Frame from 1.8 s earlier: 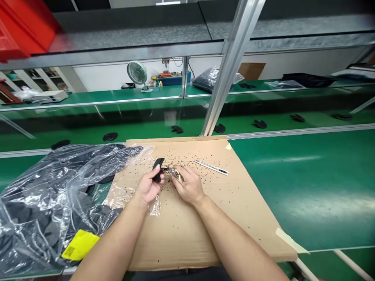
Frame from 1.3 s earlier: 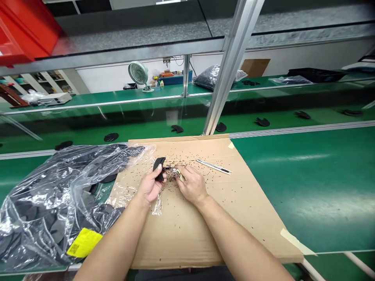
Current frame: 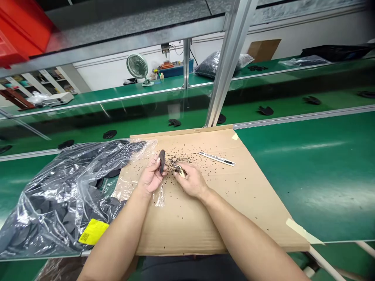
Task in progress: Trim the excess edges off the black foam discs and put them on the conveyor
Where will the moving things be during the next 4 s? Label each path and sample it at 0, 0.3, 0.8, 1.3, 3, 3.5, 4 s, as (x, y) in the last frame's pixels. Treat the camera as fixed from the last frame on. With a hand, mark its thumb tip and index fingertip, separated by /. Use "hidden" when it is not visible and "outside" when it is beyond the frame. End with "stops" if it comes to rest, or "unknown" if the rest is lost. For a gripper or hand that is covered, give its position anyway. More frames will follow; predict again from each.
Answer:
small cutting pliers: (180, 170) (175, 174) (175, 175) (177, 176) hidden hidden (145, 153)
curved black piece: (162, 161) (161, 166) (163, 169) (166, 170) (164, 159) hidden hidden
black foam disc: hidden hidden hidden hidden hidden (112, 173) (135, 168)
left hand: (162, 160)/(161, 155) (164, 162)/(164, 156) (167, 163)/(168, 158) (168, 163)/(168, 158) (168, 157)/(171, 159) unknown
right hand: (176, 172)/(174, 173) (175, 176)/(171, 170) (178, 178)/(173, 174) (177, 178)/(174, 179) (113, 168)/(114, 168) (119, 177)/(117, 173) (127, 161)/(133, 156)

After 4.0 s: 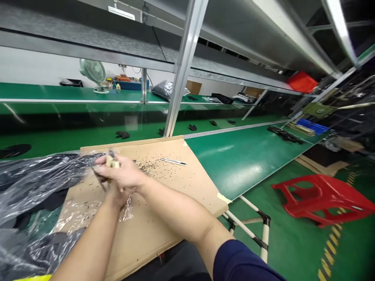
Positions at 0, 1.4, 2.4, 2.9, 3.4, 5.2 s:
small cutting pliers: (114, 161) (151, 167) (149, 172) (149, 174) (159, 161) (148, 168)
curved black piece: hidden (134, 181) (131, 178) (131, 177) (85, 137) hidden
black foam disc: (101, 179) (131, 173) (131, 175) (131, 174) (85, 137) hidden
right hand: (91, 172)/(96, 167) (143, 170)/(142, 166) (142, 173)/(140, 172) (143, 174)/(138, 171) (151, 159)/(152, 162) (140, 178)/(146, 165)

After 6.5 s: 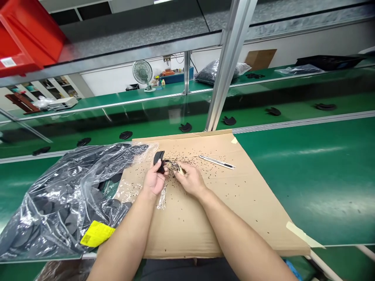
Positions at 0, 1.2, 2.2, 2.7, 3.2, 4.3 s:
small cutting pliers: (178, 168) (173, 176) (188, 164) (158, 155) (132, 148) (186, 167)
curved black piece: (159, 162) (161, 170) (164, 160) hidden hidden (175, 168)
black foam disc: hidden hidden hidden (120, 169) (125, 157) (166, 163)
right hand: (176, 171)/(172, 162) (173, 180)/(167, 174) (180, 163)/(179, 165) (125, 172)/(121, 171) (125, 155)/(128, 153) (179, 167)/(180, 164)

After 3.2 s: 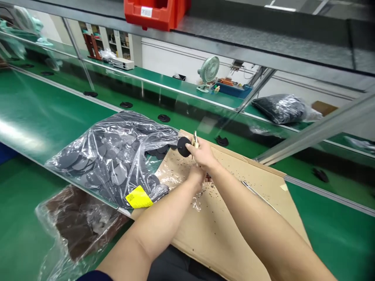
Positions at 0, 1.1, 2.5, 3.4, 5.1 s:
small cutting pliers: (196, 141) (239, 189) (250, 192) (244, 195) (246, 184)
curved black piece: hidden (262, 193) (276, 204) (267, 196) (219, 132)
black foam disc: (184, 146) (253, 183) (274, 196) (267, 193) (219, 132)
right hand: (187, 145)/(187, 143) (233, 185)/(231, 182) (240, 188)/(238, 183) (239, 190)/(235, 186) (239, 178)/(241, 173)

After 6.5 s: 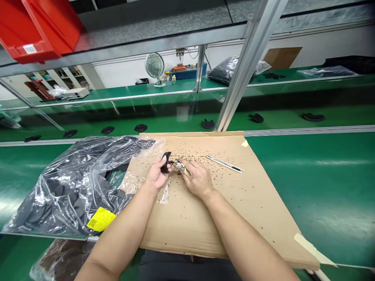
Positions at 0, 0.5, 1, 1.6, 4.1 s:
small cutting pliers: (182, 168) (185, 168) (183, 169) (178, 175) (179, 153)
left hand: (167, 158)/(165, 157) (170, 160)/(166, 153) (167, 157)/(168, 153) (171, 161)/(173, 157) (175, 160)/(174, 159)
right hand: (183, 170)/(180, 161) (181, 170)/(177, 163) (181, 173)/(178, 163) (177, 179)/(174, 170) (164, 157)/(167, 150)

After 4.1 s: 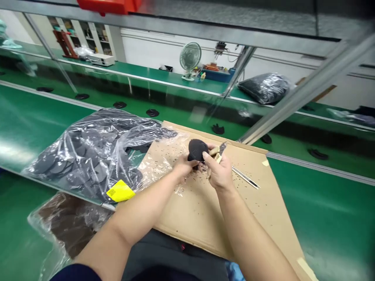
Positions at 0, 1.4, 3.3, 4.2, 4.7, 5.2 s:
small cutting pliers: (220, 154) (221, 165) (225, 162) (214, 160) (218, 163) (206, 165)
curved black piece: (193, 160) (202, 168) (188, 115) (185, 118) stops
curved black piece: (218, 129) (218, 129) (218, 129) (192, 140) (173, 148) (178, 153)
black foam disc: (198, 149) (201, 161) (188, 115) (185, 118) stops
left hand: (203, 158)/(200, 157) (212, 166)/(207, 157) (191, 121)/(189, 115) unknown
right hand: (203, 153)/(204, 147) (209, 164)/(209, 160) (219, 157)/(216, 157) (208, 158)/(210, 154) (213, 163)/(215, 152) (203, 166)/(205, 157)

